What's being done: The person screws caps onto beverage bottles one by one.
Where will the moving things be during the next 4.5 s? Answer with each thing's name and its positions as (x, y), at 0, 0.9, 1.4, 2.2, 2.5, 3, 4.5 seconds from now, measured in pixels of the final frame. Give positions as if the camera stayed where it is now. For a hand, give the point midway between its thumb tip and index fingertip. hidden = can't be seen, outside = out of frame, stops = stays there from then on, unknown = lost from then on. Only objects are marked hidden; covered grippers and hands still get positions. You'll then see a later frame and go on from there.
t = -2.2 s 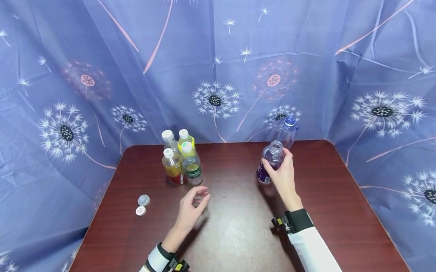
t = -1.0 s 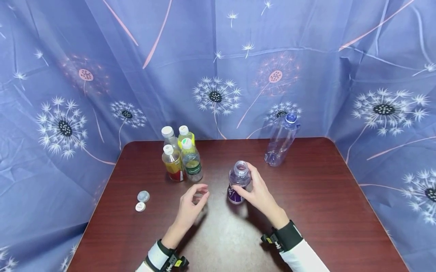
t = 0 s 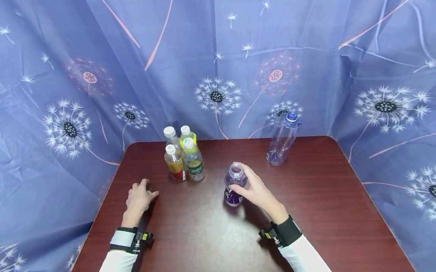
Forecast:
translucent bottle cap: (155, 192) (171, 185) (196, 169) (232, 164) (236, 166) stops
left hand: (155, 187) (176, 184) (201, 169) (236, 163) (240, 166) stops

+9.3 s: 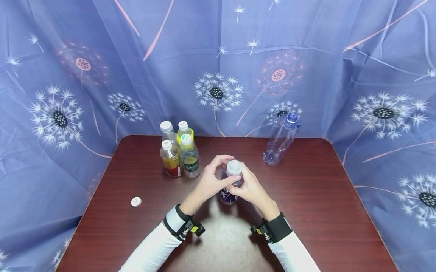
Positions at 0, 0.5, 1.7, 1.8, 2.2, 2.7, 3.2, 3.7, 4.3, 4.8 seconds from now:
small bottle with purple label: (231, 184) (231, 184) (231, 185) (231, 185) (231, 185) (231, 185) (232, 184) (232, 184) (202, 183) (177, 176)
translucent bottle cap: (234, 166) (234, 166) (235, 167) (234, 167) (234, 167) (235, 166) (235, 167) (235, 167) (201, 165) (171, 158)
left hand: (238, 168) (237, 168) (238, 168) (237, 169) (239, 170) (239, 168) (224, 181) (231, 179) (202, 179) (176, 173)
right hand: (231, 176) (231, 176) (232, 176) (232, 176) (233, 176) (232, 175) (231, 176) (237, 170) (248, 174) (253, 176)

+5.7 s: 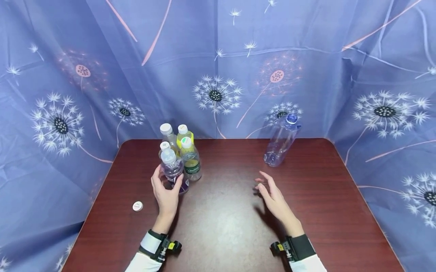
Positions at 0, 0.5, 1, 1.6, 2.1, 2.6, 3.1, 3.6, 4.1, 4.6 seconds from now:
tall clear blue bottle: (282, 141) (282, 141) (282, 141) (282, 141) (282, 141) (282, 141) (282, 143) (277, 155) (269, 166) (260, 175)
left hand: (173, 171) (171, 172) (192, 181) (226, 184) (230, 190) (224, 187) (221, 187) (220, 188) stops
right hand: (262, 179) (261, 181) (259, 183) (255, 187) (278, 168) (297, 137) (285, 140) (281, 152) (273, 162) (263, 173)

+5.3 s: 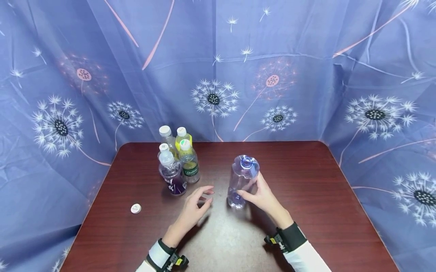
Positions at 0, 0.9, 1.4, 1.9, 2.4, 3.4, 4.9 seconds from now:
small white bottle cap: (136, 209) (136, 209) (135, 207) (149, 206) (189, 198) (238, 159) (238, 160)
left hand: (215, 194) (172, 204) (140, 203) (153, 206) (193, 198) (239, 160) (242, 161)
right hand: (243, 179) (239, 172) (236, 174) stops

